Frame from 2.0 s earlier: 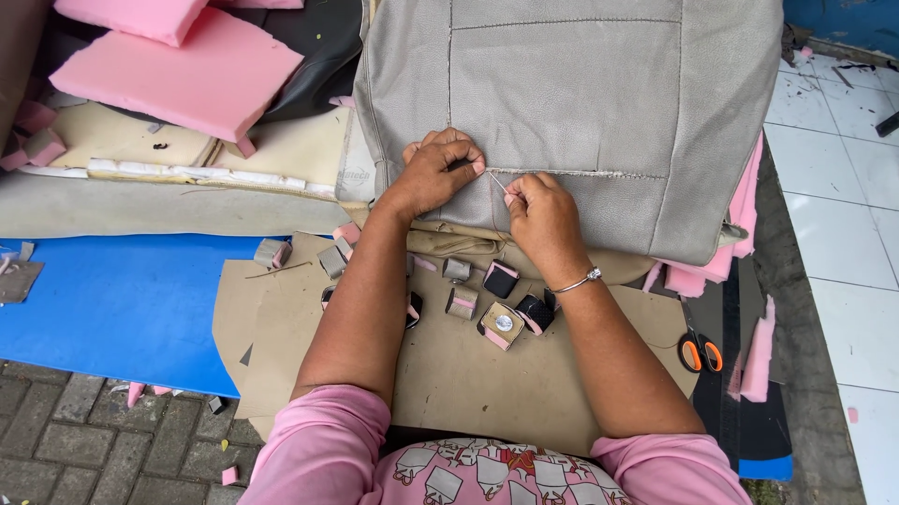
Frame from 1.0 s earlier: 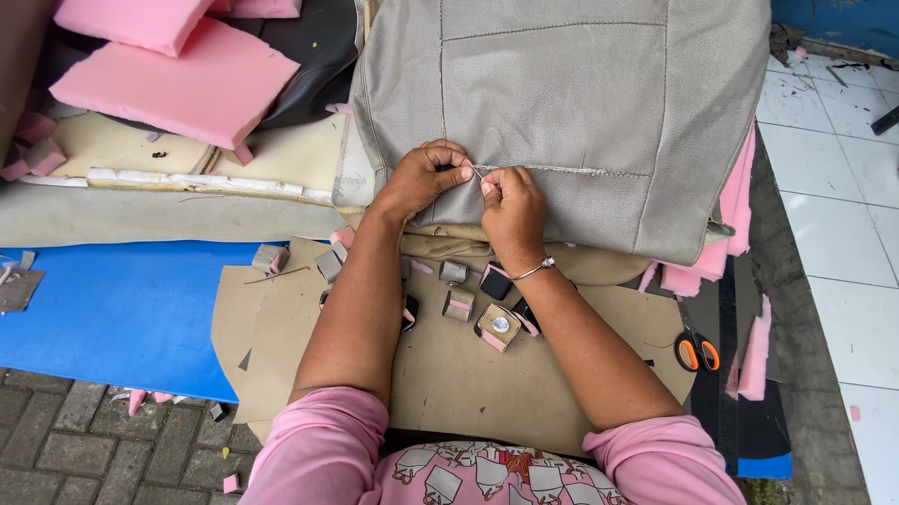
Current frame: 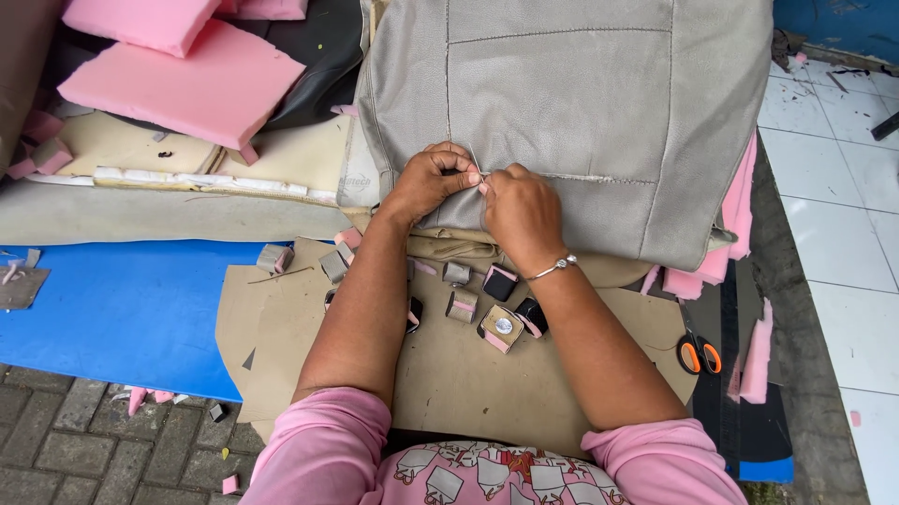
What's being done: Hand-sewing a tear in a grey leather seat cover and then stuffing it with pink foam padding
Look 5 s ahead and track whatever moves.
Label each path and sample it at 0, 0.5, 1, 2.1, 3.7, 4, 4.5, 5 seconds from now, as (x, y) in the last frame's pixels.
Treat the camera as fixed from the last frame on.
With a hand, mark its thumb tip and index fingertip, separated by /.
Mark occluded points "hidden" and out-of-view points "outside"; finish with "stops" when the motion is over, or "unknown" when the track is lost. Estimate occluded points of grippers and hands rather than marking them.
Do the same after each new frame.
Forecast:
grey leather seat cover: (562, 123) (558, 122) (555, 121) (546, 133) (566, 144) (573, 116) (581, 106) (533, 129)
sewing needle with thread: (478, 167) (469, 142) (467, 113) hidden hidden hidden hidden hidden
left hand: (482, 181)/(477, 175) (485, 184)/(478, 176) (485, 183)/(477, 175) (485, 193)/(485, 183) (387, 43)/(385, 43) (323, 79)/(340, 79) (490, 71)/(495, 113) (608, 36)/(549, 43)
right hand: (486, 189)/(491, 194) (472, 150)/(479, 151) (470, 119)/(465, 120) (761, 35)/(781, 57) (460, 258)/(461, 193) (514, 130)/(517, 121) unknown

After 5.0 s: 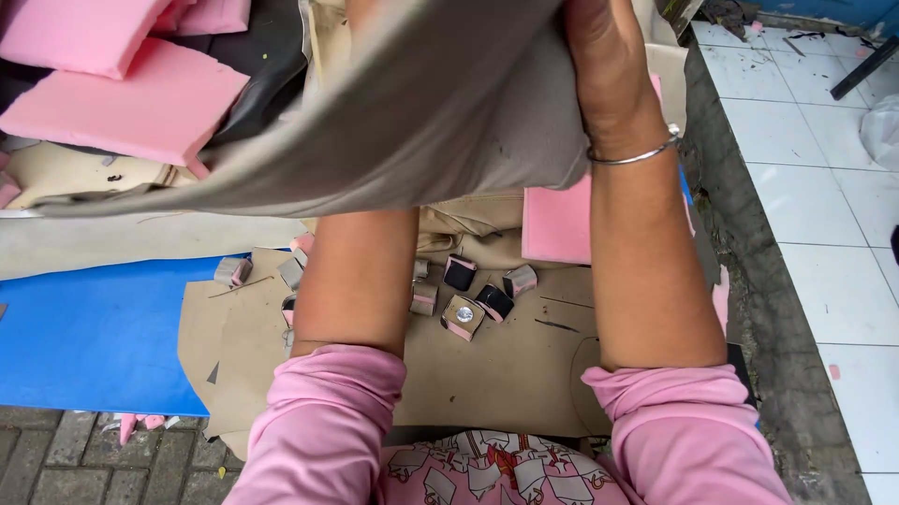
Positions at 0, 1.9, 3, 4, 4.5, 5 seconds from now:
grey leather seat cover: (435, 119) (499, 11) stops
pink foam sheet with dark specks: hidden hidden (460, 132) (491, 362) stops
pink foam sheet with ragged edge: hidden hidden (286, 118) (324, 352) (327, 418) (327, 418)
rectangular pink foam sheet: hidden (459, 68) (510, 31) (476, 219) (539, 200) (539, 200)
wide pink foam sheet: hidden (487, 162) (591, 45) (620, 232) stops
thick pink foam slab with rough edge: hidden hidden hidden (463, 75) (461, 72) (469, 37)
large pink foam slab: hidden hidden hidden (465, 136) (463, 139) (479, 74)
left hand: (527, 22)/(481, 34) (408, 215)/(380, 152) (314, 156)/(306, 154) (286, 335)/(277, 278) (377, 126)/(333, 126) (350, 51)/(342, 55)

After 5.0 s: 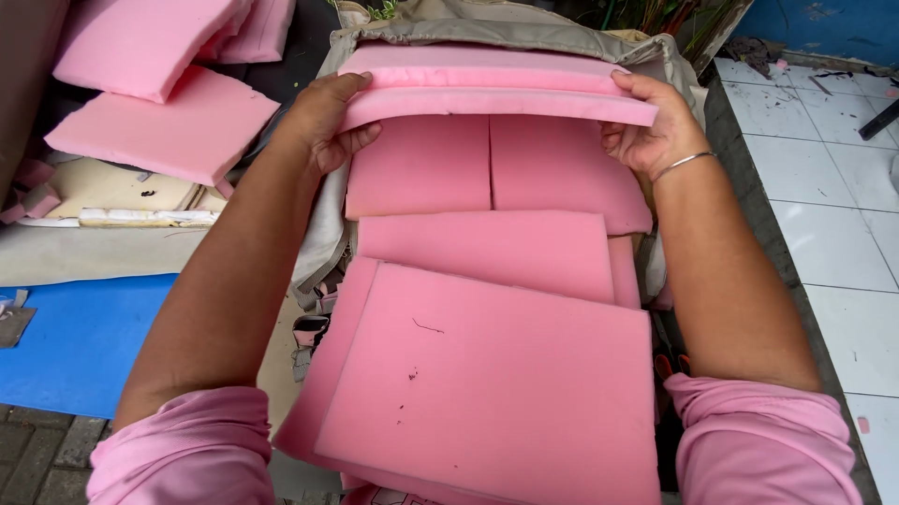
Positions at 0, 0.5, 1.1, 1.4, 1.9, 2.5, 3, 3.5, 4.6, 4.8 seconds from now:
grey leather seat cover: (499, 31) (499, 31) (499, 31) (499, 31) (499, 31) (500, 30) (518, 24) (507, 37) (471, 49) (520, 65)
thick pink foam slab with rough edge: (485, 67) (495, 235) (492, 190) (540, 234) (481, 336) stops
large pink foam slab: (492, 104) (483, 328) (460, 324) (505, 412) (357, 423) stops
small pink foam slab: (565, 168) (565, 168) (661, 99) (577, 87) (563, 129) (503, 117) (561, 106) (553, 116) (604, 120) (524, 204)
small pink foam slab: (419, 166) (419, 166) (419, 166) (419, 166) (419, 166) (419, 166) (419, 166) (402, 114) outside (490, 4)
left hand: (369, 79)/(361, 82) (347, 273)/(332, 227) (346, 183)/(339, 152) (349, 233)/(354, 202) (371, 154)/(371, 135) (302, 60)/(336, 5) (316, 67)/(363, 16) (336, 87)/(360, 24) (312, 70)/(319, 27) (335, 70)/(340, 38)
right hand: (612, 81)/(617, 88) (636, 176)/(642, 171) (680, 74)/(695, 67) (673, 106)/(686, 102) (636, 141)/(642, 104) (536, 150)/(521, 126) (539, 140)/(522, 108) (469, 173)/(492, 172) outside outside

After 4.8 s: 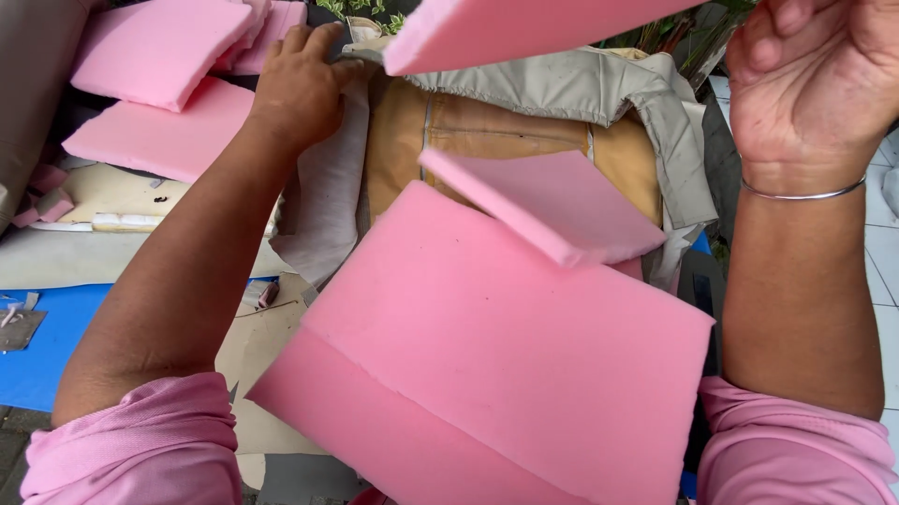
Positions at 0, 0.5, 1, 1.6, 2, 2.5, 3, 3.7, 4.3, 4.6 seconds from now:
grey leather seat cover: (534, 84) (539, 58) (538, 41) (519, 98) (525, 96) (485, 72) (493, 87) (515, 76) (513, 58) (506, 84)
thick pink foam slab with rough edge: (506, 344) (506, 344) (506, 344) (506, 344) (506, 344) (780, 401) (485, 335) (450, 355) stops
small pink foam slab: (548, 203) (548, 203) (548, 203) (548, 203) (533, 227) (746, 87) (716, 34) (442, 229) (466, 124) (408, 151)
small pink foam slab: (520, 28) (488, 152) (596, 90) (540, 136) stops
left hand: (352, 85)/(358, 56) (354, 68)/(379, 20) (348, 81)/(385, 39) (308, 179)/(337, 154) (351, 170)/(362, 118) (362, 98)/(389, 70) (371, 53)/(400, 24) (328, 119)/(367, 83) (324, 119)/(366, 76) (366, 132)/(375, 92)
right hand: outside/(820, 2) (574, 197)/(529, 166) (562, 151)/(547, 116) (674, 210)/(669, 170) (611, 273)/(580, 212) (821, 162)/(857, 111) (782, 67)/(857, 30) (523, 195)/(498, 189) (518, 149)/(494, 122) (507, 226)/(487, 181)

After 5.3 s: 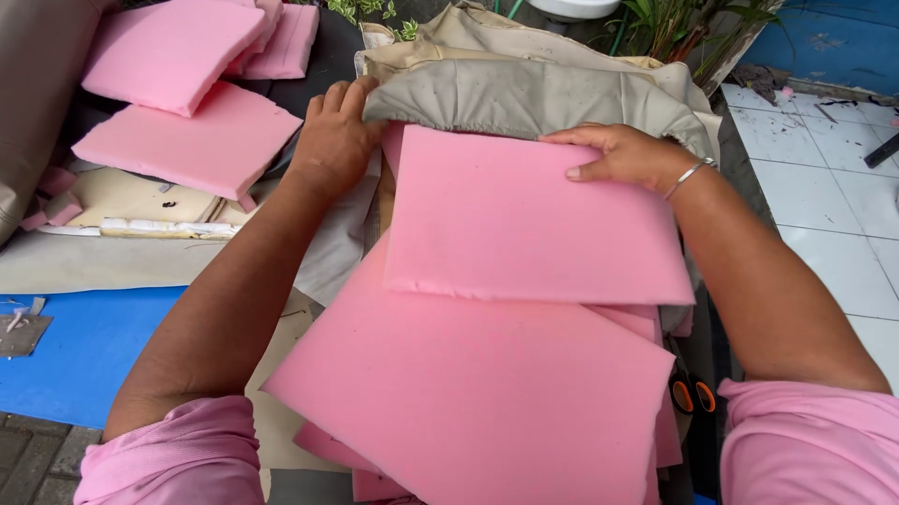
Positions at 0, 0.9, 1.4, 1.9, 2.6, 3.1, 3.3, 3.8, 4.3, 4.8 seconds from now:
grey leather seat cover: (534, 98) (550, 87) (547, 78) (542, 88) (547, 77) (544, 70) (543, 64) (538, 65) (536, 86) (542, 78)
pink foam sheet with dark specks: hidden hidden hidden hidden (566, 351) (408, 203) (438, 243) (425, 246) hidden hidden
thick pink foam slab with rough edge: (534, 217) (514, 179) (591, 155) (650, 194) stops
large pink foam slab: (471, 386) (471, 386) (471, 386) (477, 383) (543, 220) (491, 163) (516, 168) (491, 164) (490, 179) (489, 171)
left hand: (379, 130)/(382, 96) (360, 110)/(398, 72) (356, 107)/(400, 72) (362, 119)/(398, 85) (357, 119)/(402, 77) (359, 122)/(398, 77) (357, 113)/(398, 74) (358, 134)/(403, 84) (348, 137)/(390, 92) (367, 134)/(396, 94)
right hand: (573, 177)/(548, 140) (582, 219)/(535, 206) (605, 189)/(580, 162) (513, 346)/(503, 269) (594, 179)/(595, 169) (550, 178)/(551, 174) (564, 181)/(586, 171) (531, 187)/(531, 185) (511, 203)/(511, 192) (508, 199)/(494, 201)

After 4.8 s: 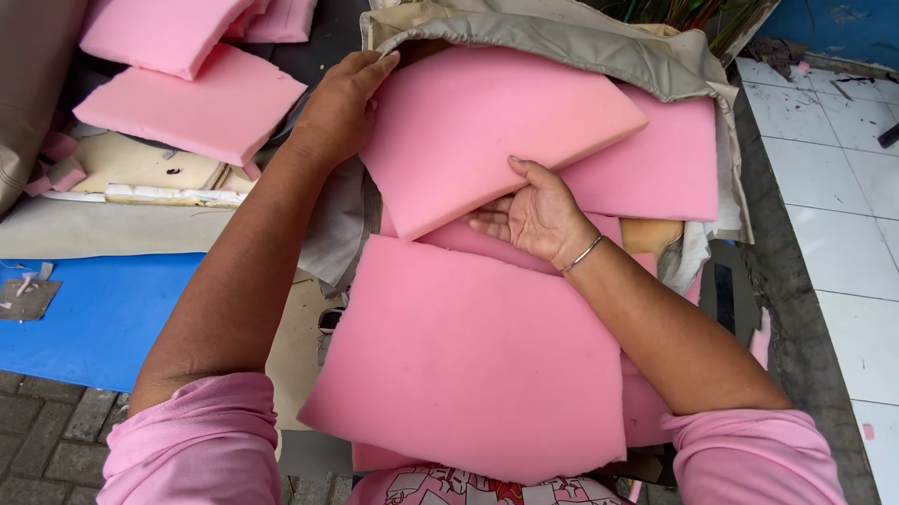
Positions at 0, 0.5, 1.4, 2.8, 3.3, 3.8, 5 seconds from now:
grey leather seat cover: (548, 39) (554, 46) (553, 55) (539, 60) (539, 60) (533, 64) (538, 55)
pink foam sheet with dark specks: hidden hidden hidden (474, 210) (624, 163) (642, 145) (566, 175)
large pink foam slab: (492, 137) (483, 143) (498, 173) (510, 128) (493, 120) (476, 140) (511, 117)
left hand: (366, 99)/(396, 56) (338, 96)/(387, 47) (352, 81)/(383, 32) (433, 150)/(490, 126) (416, 126)/(456, 105) (357, 169)/(347, 107) (430, 148)/(472, 100)
right hand: (511, 167)/(496, 170) (494, 176)/(477, 209) (516, 214)/(502, 219) (527, 196)/(499, 181) (628, 166)/(621, 147) (566, 222)/(581, 202) (588, 190)/(571, 168)

